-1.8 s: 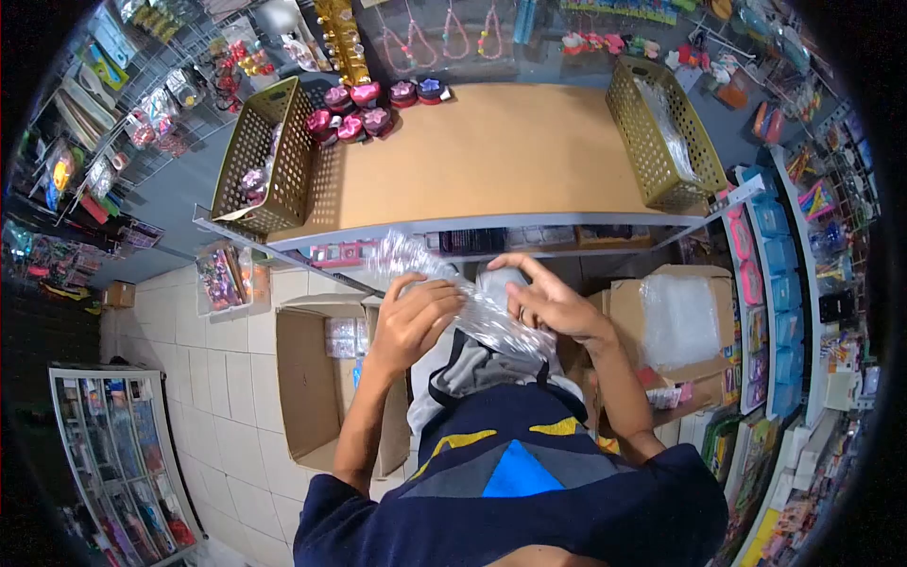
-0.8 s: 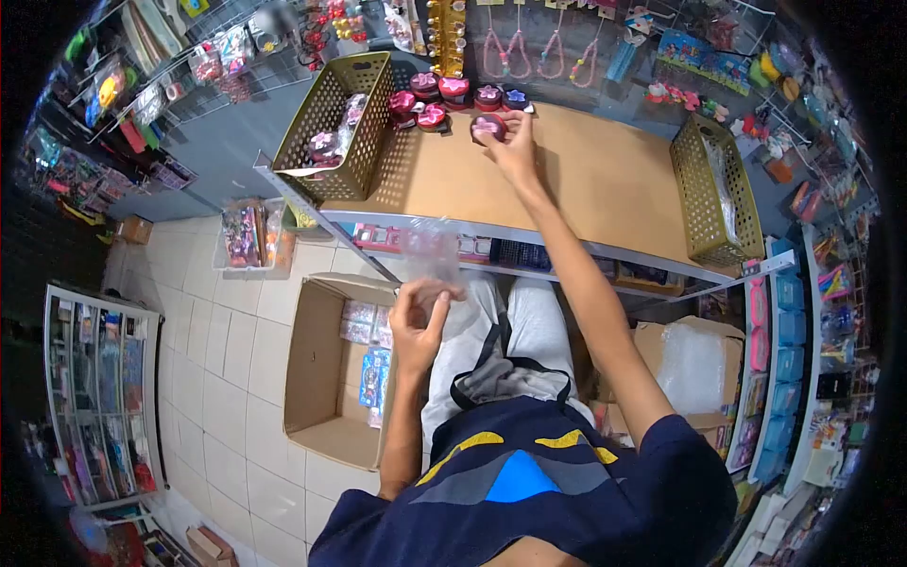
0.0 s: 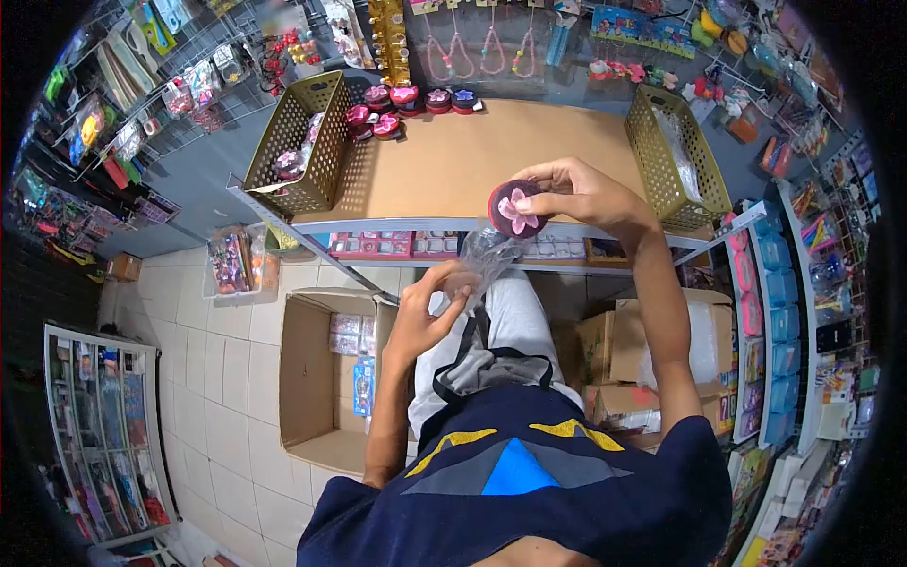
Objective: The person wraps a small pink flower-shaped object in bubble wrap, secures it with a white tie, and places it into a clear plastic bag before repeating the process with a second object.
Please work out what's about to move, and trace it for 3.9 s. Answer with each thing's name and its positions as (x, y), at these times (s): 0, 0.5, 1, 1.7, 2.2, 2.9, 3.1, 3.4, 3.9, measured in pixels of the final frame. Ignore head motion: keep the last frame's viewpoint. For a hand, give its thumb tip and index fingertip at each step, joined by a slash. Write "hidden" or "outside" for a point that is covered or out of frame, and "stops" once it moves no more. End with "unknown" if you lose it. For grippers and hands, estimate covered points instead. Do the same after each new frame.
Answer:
round maroon trinket with pink flower: (517, 208) (520, 221) (525, 227) (509, 231) (517, 227) (502, 273) (497, 279) (503, 269) (493, 272)
long clear plastic bag: (485, 261) (490, 263) (504, 268) (498, 273) (509, 249) (497, 237) (500, 230) (530, 195) (518, 198)
left hand: (465, 290)/(459, 264) (496, 262)/(493, 228) (496, 267)/(492, 255) (501, 253)/(497, 227) (510, 217)/(515, 205) (498, 222)/(502, 217) (502, 214)/(503, 203) (506, 274)/(489, 235) (494, 283)/(490, 266)
right hand: (519, 208)/(500, 198) (524, 223)/(504, 210) (528, 239)/(513, 216) (516, 262)/(507, 212) (497, 303)/(495, 254) (481, 304)/(479, 277) (479, 307)/(474, 284) (496, 270)/(488, 262) (509, 264)/(507, 259)

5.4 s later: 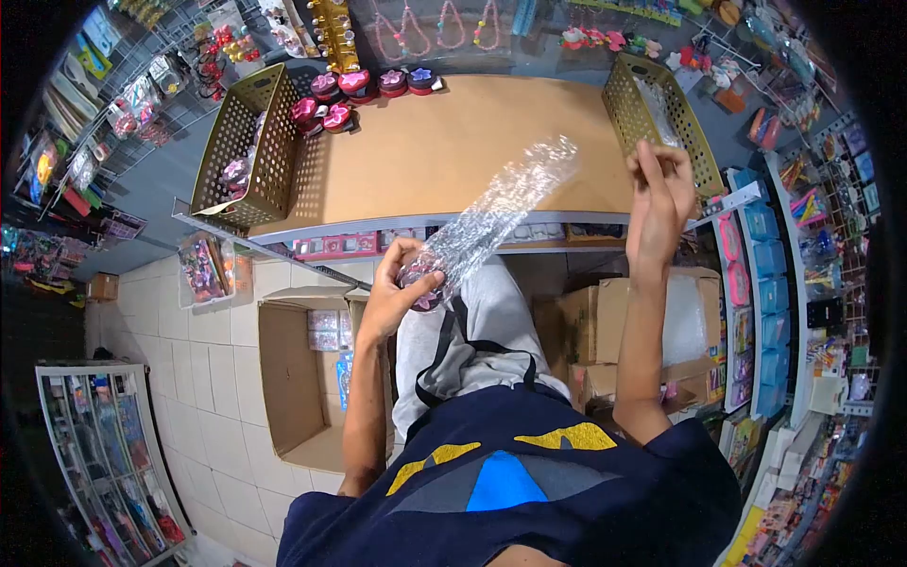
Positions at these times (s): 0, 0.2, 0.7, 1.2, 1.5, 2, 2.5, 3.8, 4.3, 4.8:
round maroon trinket with pink flower: (421, 282) (433, 270) (436, 284) (434, 307) (436, 300) (433, 294) (434, 305) (409, 299) (429, 320) (455, 322)
long clear plastic bag: (489, 220) (507, 229) (480, 284) (463, 314) (505, 305) (523, 349) (516, 341) (492, 251) (468, 313) (542, 332)
left hand: (440, 276)/(426, 252) (454, 270)/(443, 241) (458, 303)/(452, 267) (452, 335)/(445, 289) (466, 305)/(444, 280) (456, 315)/(465, 307) (463, 311)/(465, 297) (421, 278)/(421, 282) (457, 311)/(455, 314) (476, 336)/(474, 314)
right hand: (638, 151)/(645, 148) (488, 310)/(460, 239) (498, 301)/(472, 272) (474, 323)/(476, 318) (474, 278)/(482, 301) (485, 292)/(489, 315) (480, 297)/(498, 321) (653, 233)/(648, 257) (479, 325)/(485, 305) (499, 309)/(483, 320)

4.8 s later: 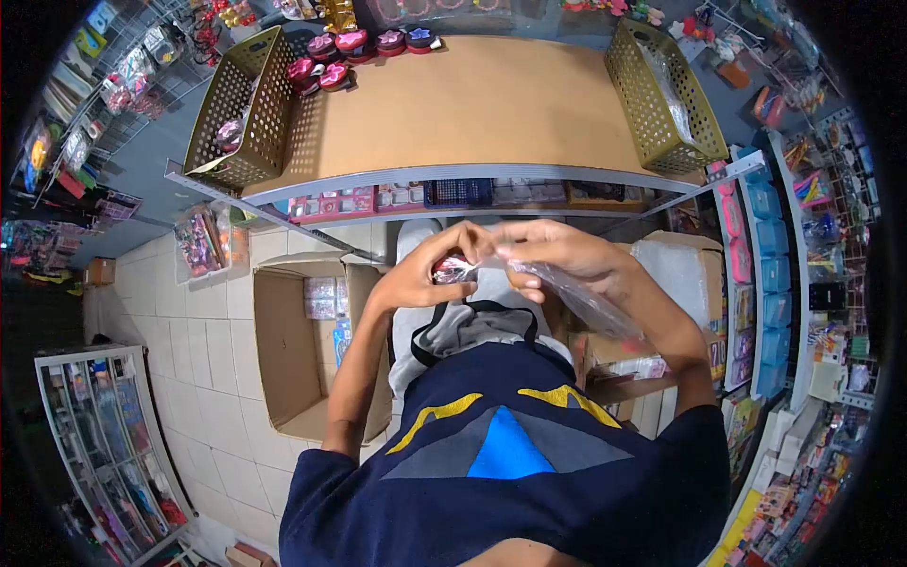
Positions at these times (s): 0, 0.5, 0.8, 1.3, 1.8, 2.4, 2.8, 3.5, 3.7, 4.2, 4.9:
round maroon trinket with pink flower: (453, 271) (475, 278) (468, 270) (467, 266) (480, 282) (436, 279) (446, 266) (467, 274) (468, 277) (461, 273) (433, 274)
long clear plastic bag: (546, 279) (526, 232) (541, 238) (529, 210) (544, 214) (506, 258) (508, 265) (548, 269) (529, 246) (531, 221) (514, 236)
left hand: (476, 286)/(474, 262) (493, 291)/(491, 252) (491, 279)/(474, 251) (480, 272)/(472, 255) (498, 289)/(483, 268) (448, 291)/(447, 257) (460, 272)/(458, 240) (480, 284)/(476, 252) (479, 284)/(476, 260) (488, 280)/(472, 258) (451, 280)/(448, 260)
right hand: (501, 251)/(484, 265) (507, 252)/(492, 243) (506, 224)/(500, 223) (530, 202)/(535, 187) (571, 180)/(602, 152) (550, 255)/(545, 240) (548, 281)/(553, 273) (586, 308)/(536, 262) (567, 254)/(548, 246) (575, 179)/(569, 153) (568, 237)/(550, 214)

